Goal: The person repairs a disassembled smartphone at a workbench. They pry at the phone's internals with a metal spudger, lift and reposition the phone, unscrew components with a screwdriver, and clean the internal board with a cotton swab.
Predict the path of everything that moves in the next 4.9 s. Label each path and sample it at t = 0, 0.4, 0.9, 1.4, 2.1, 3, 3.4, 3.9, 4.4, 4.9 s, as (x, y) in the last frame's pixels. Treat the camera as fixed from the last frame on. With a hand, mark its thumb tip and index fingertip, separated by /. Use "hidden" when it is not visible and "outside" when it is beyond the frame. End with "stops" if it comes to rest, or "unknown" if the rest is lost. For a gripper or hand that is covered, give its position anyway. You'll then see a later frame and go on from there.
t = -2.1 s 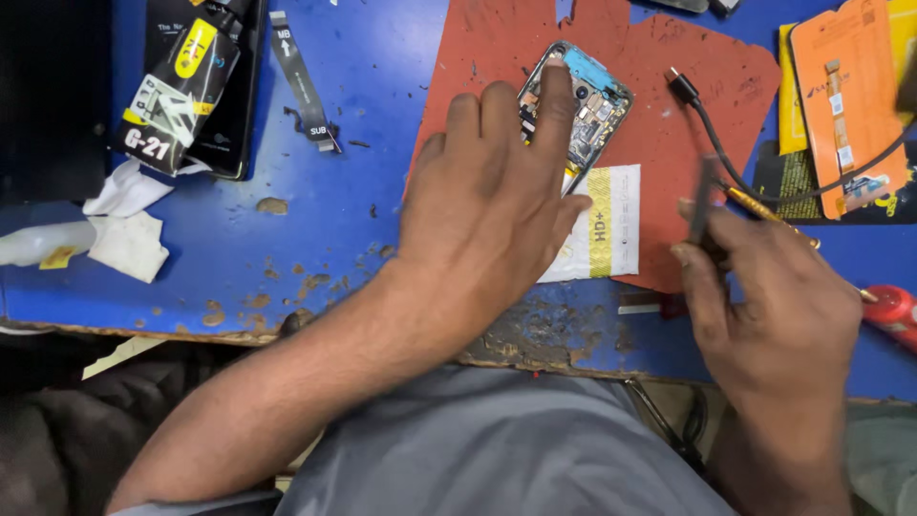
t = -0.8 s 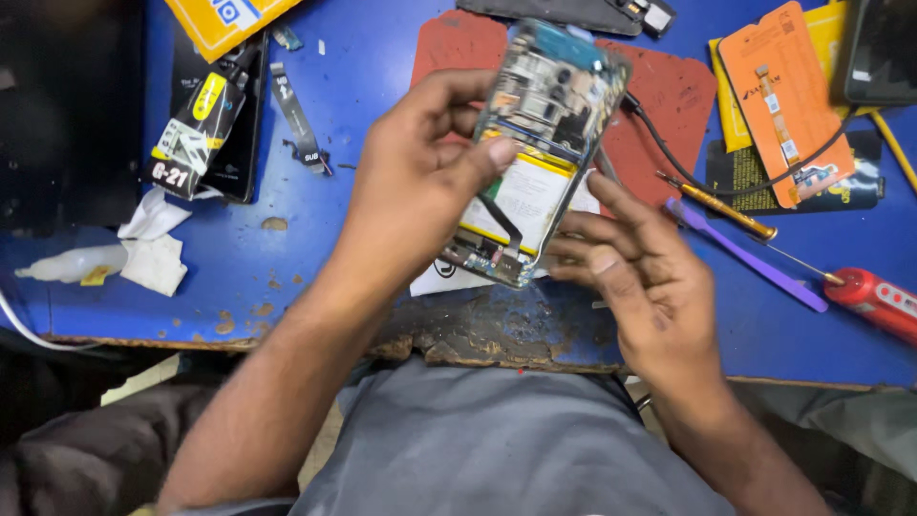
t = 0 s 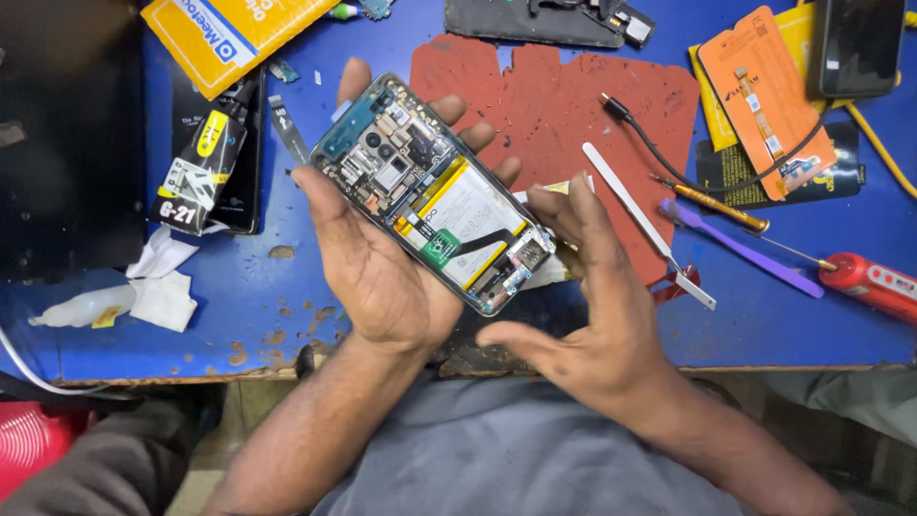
opened smartphone: (427, 193) (476, 182) (572, 179) (620, 186) (482, 326) (653, 297) (674, 282) (662, 273) (666, 255) (686, 250)
small blue circuit board: (523, 265) (572, 245) (669, 226) (708, 226) (564, 352) (699, 329) (724, 311) (716, 304) (726, 286) (716, 282)
left hand: (283, 178)/(364, 92) (347, 179)/(403, 79) (478, 178)/(496, 80) (548, 193)/(546, 93) (391, 347)/(430, 235) (599, 303)/(614, 216) (632, 297)/(624, 202) (613, 286)/(611, 201) (617, 262)/(608, 181) (640, 255)/(630, 172)
right hand: (490, 339)/(582, 185) (521, 319)/(639, 143) (629, 299)/(702, 137) (668, 296)/(732, 167) (595, 348)/(592, 330) (714, 338)/(722, 312) (698, 372)/(747, 292) (683, 361)/(741, 279) (685, 348)/(767, 256) (749, 263)/(726, 249)

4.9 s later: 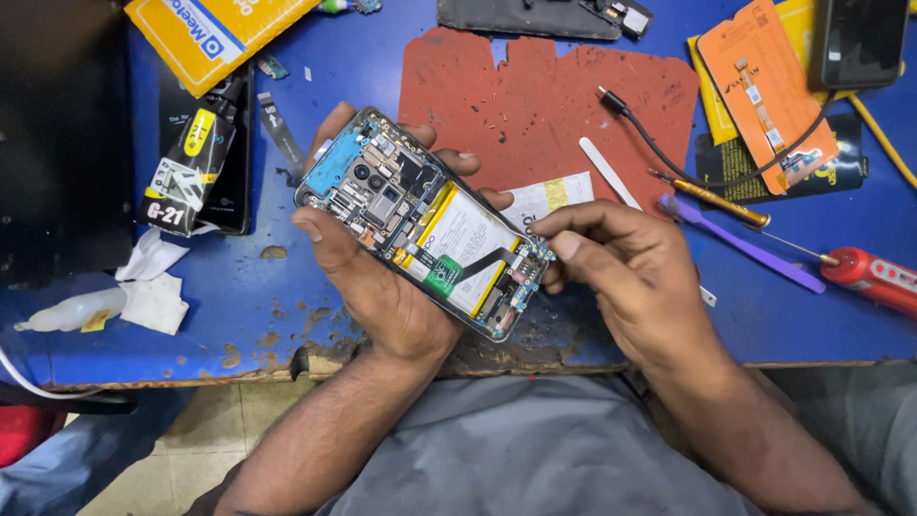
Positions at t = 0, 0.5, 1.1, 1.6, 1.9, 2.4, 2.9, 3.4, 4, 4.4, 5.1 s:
opened smartphone: (423, 224) (443, 221) (415, 215) (450, 203) (446, 190) (436, 249) (478, 274) (498, 279) (477, 252) (483, 260) (492, 255)
small blue circuit board: (529, 269) (544, 273) (526, 268) (551, 259) (544, 246) (545, 253) (571, 261) (582, 264) (573, 257) (572, 259) (584, 273)
left hand: (293, 226)/(355, 120) (337, 236)/(383, 123) (303, 251)/(344, 121) (338, 233)/(367, 106) (339, 229)/(353, 107) (378, 404)/(343, 198) (470, 412)/(442, 234) (488, 409)/(473, 242) (440, 382)/(425, 202) (456, 387)/(448, 211) (448, 376)/(452, 207)
right hand: (563, 244)/(543, 227) (555, 252)/(549, 233) (537, 243)/(530, 227) (571, 243)/(560, 217) (556, 232)/(549, 210) (548, 230)/(542, 208) (558, 225)/(560, 214) (565, 226)/(567, 221) (576, 228)/(570, 214) (573, 230)/(569, 219) (572, 236)/(571, 224)

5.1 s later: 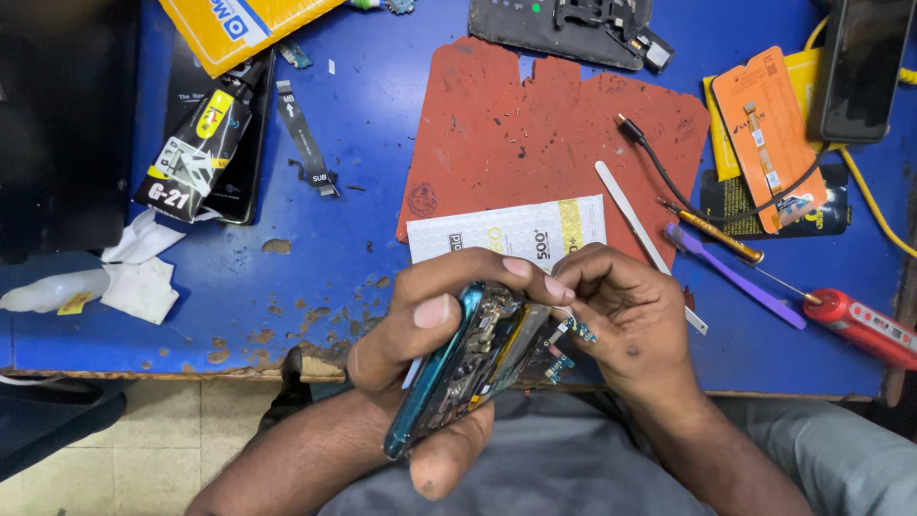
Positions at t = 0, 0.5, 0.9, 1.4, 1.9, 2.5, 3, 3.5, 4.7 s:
opened smartphone: (473, 361) (465, 358) (461, 357) (461, 356) (470, 361) (460, 338) (463, 352) (457, 380) (451, 255)
small blue circuit board: (566, 343) (565, 340) (563, 337) (566, 339) (567, 348) (564, 341) (562, 340) (555, 353) (527, 325)
left hand: (410, 498)/(430, 309) (406, 492)/(426, 300) (406, 493)/(419, 299) (406, 491)/(423, 299) (411, 492)/(438, 306) (397, 471)/(425, 285) (405, 490)/(429, 291) (409, 513)/(442, 329) (331, 183)/(420, 125)
right hand: (557, 300)/(556, 287) (560, 302)/(559, 287) (563, 307)/(560, 287) (559, 303)/(563, 290) (555, 310)/(558, 290) (572, 318)/(570, 292) (568, 306)/(569, 287) (567, 313)/(565, 294) (569, 316)/(576, 299)

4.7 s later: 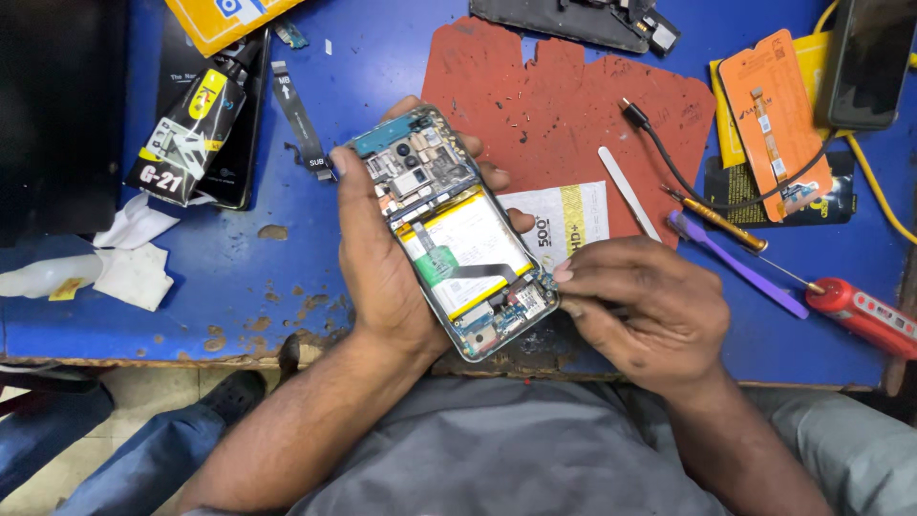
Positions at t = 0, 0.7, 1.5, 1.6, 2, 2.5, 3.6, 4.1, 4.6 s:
opened smartphone: (451, 232) (457, 249) (459, 258) (461, 260) (472, 265) stops
small blue circuit board: (527, 302) (522, 318) (517, 327) (519, 330) (527, 337) stops
left hand: (331, 157)/(420, 101) (348, 163)/(438, 118) (354, 170)/(444, 133) (358, 169)/(451, 137) (369, 172)/(465, 144) (375, 174)/(469, 144) (368, 172)/(465, 132) stops
right hand: (569, 294)/(576, 276) (541, 317)/(558, 296) (540, 338)/(550, 316) (537, 344)/(554, 315) (539, 350)/(566, 313) (546, 337)/(568, 327) (541, 346)/(560, 328) (545, 355)/(564, 329) (540, 334)/(562, 315)

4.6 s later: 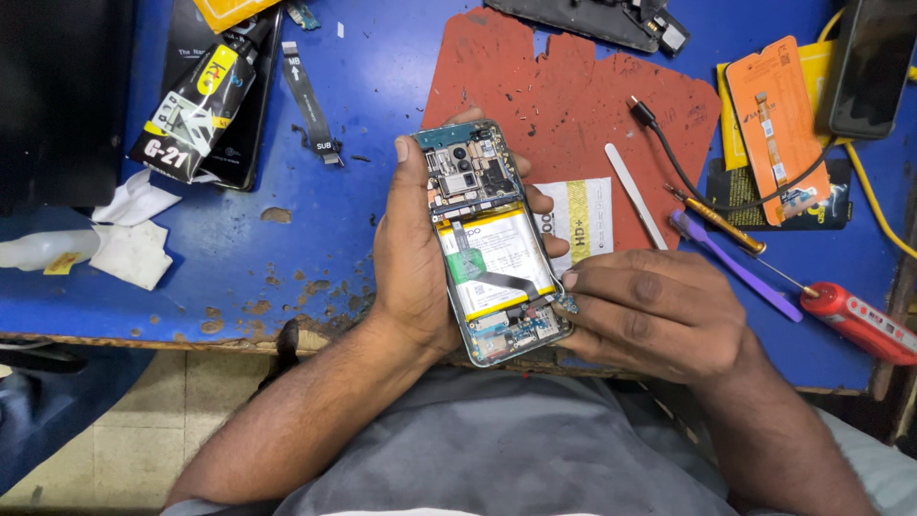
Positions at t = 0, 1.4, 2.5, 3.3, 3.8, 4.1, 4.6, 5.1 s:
opened smartphone: (487, 244) (481, 254) (529, 191) (519, 255) (508, 258) (533, 243) (530, 220) (532, 206)
small blue circuit board: (542, 321) (533, 332) hidden hidden (587, 245) (595, 229) (597, 210) (603, 198)
left hand: (392, 144)/(486, 113) (393, 154)/(489, 125) (513, 209)/(484, 121) (352, 236)/(347, 183) (469, 286)/(482, 255) (540, 275)/(572, 227) (553, 246)/(581, 197) (562, 234)/(594, 183)
right hand: (550, 314)/(574, 295) (563, 346)/(579, 326) (583, 256)/(587, 193) (583, 274)/(576, 262) (560, 328)/(545, 299) (598, 284)/(611, 255) (602, 250)/(616, 223) (601, 247)/(612, 216)

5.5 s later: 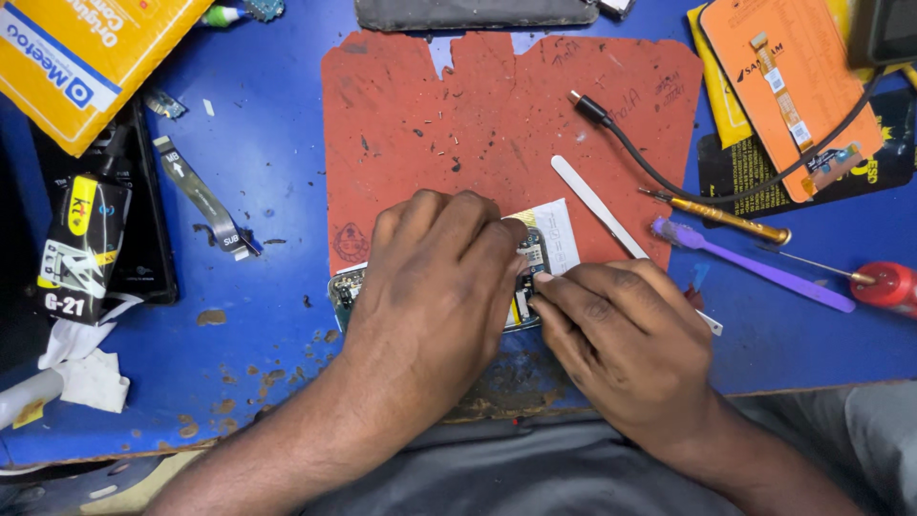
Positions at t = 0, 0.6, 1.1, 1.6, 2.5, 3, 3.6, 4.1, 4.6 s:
opened smartphone: (447, 285) (458, 279) (463, 279) (457, 280) (460, 273) (462, 273) (462, 265) stops
small blue circuit board: (533, 258) (546, 252) (546, 252) (543, 254) (544, 240) (548, 254) (549, 249) stops
left hand: (516, 269)/(519, 234) (527, 240)/(522, 217) (535, 229)/(532, 221) (536, 230)/(529, 223) (550, 250)/(541, 209) (543, 239)/(542, 211) (541, 240)/(544, 220) (543, 234)/(553, 212) (545, 233)/(554, 214)
right hand: (539, 300)/(548, 274) (549, 300)/(553, 270) (553, 297)/(557, 267) (590, 302)/(566, 270) (581, 308)/(564, 278) (574, 291)/(574, 269) (607, 268)/(609, 249) (578, 287)/(564, 259) (569, 294)/(559, 254)

